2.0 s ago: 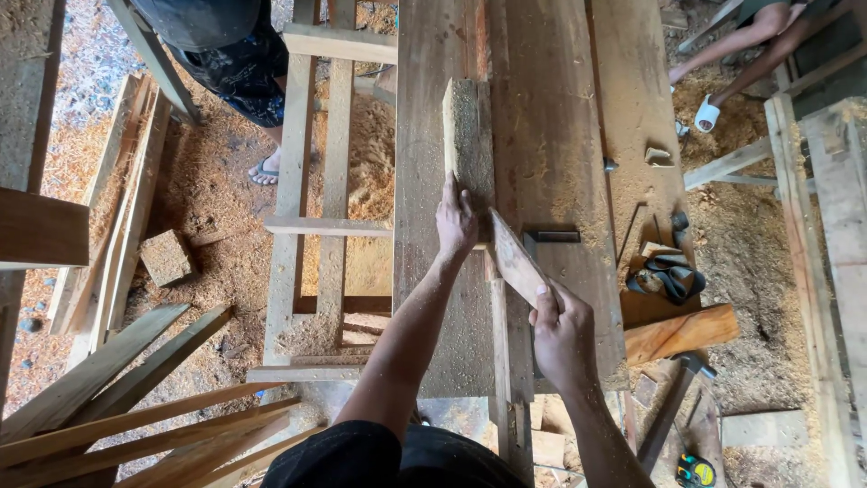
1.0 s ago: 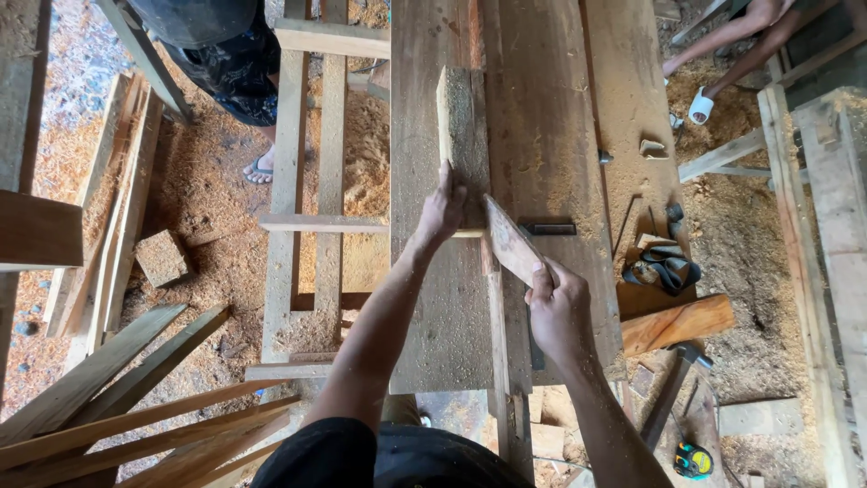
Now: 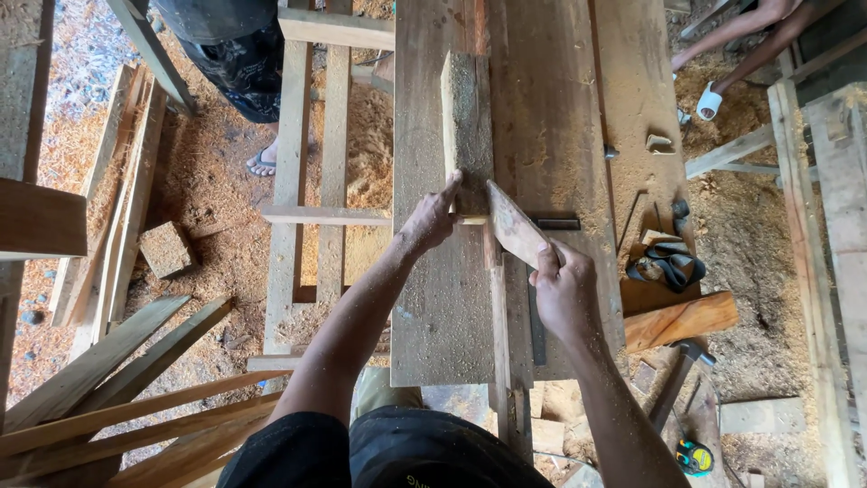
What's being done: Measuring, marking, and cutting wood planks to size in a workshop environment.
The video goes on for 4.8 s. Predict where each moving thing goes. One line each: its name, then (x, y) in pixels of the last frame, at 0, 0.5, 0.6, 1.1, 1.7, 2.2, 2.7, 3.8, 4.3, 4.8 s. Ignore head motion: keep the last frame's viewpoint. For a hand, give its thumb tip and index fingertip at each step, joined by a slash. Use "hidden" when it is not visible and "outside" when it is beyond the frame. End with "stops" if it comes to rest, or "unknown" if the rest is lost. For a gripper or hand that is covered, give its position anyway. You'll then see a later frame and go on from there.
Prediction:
thick rough wood block: (466, 136) (466, 132) (466, 133) (466, 130) (467, 129) (470, 125) (469, 124) (468, 121) stops
flat pointed wooden push stick: (518, 228) (516, 223) (517, 222) (515, 217) (516, 213) (519, 206) (519, 206) (517, 201) stops
left hand: (453, 210)/(461, 169) (454, 209)/(462, 172) (456, 208)/(462, 170) (453, 204)/(462, 166) (457, 201)/(464, 166) (453, 192)/(459, 172) (451, 197)/(459, 183) (452, 194)/(462, 179) stops
right hand: (544, 245)/(537, 240) (542, 238)/(533, 238) (543, 237)/(535, 236) (542, 231)/(535, 233) (543, 224)/(533, 225) (547, 217)/(541, 224) (546, 217)/(537, 231) (544, 208)/(536, 235) stops

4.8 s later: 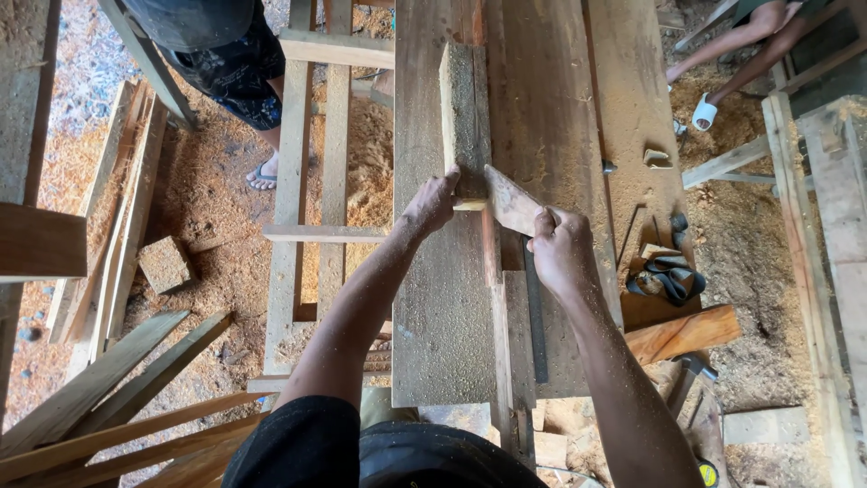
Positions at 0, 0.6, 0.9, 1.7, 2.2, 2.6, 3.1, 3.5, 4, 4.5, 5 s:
thick rough wood block: (465, 123) (466, 120) (464, 118) (463, 117) (463, 111) (461, 110) (459, 97) (461, 88) (458, 70) (449, 53) (428, 274)
flat pointed wooden push stick: (515, 203) (514, 199) (514, 196) (513, 191) (513, 185) (512, 182) (511, 167) (509, 128) (538, 7) (617, 215) (603, 290)
narrow sawn wood strip: hidden hidden hidden hidden hidden hidden (478, 82) (477, 51) (486, 8) stops
left hand: (451, 195)/(459, 181) (451, 191)/(458, 177) (450, 191)/(460, 175) (449, 188)/(458, 173) (451, 189)/(457, 170) (451, 184)/(459, 165) (451, 170)/(458, 152) (454, 160)/(457, 140) (430, 138)/(439, 119) (429, 115)/(428, 110) (449, 370)/(419, 346)
right hand: (540, 210)/(532, 234) (540, 207)/(531, 229) (536, 203)/(528, 221) (536, 198)/(530, 208) (540, 192)/(532, 214) (539, 190)/(536, 192) (539, 169)/(533, 180) (531, 121)/(524, 147) (567, 3)/(552, 20) (617, 263)/(628, 247) (573, 338)/(613, 318)

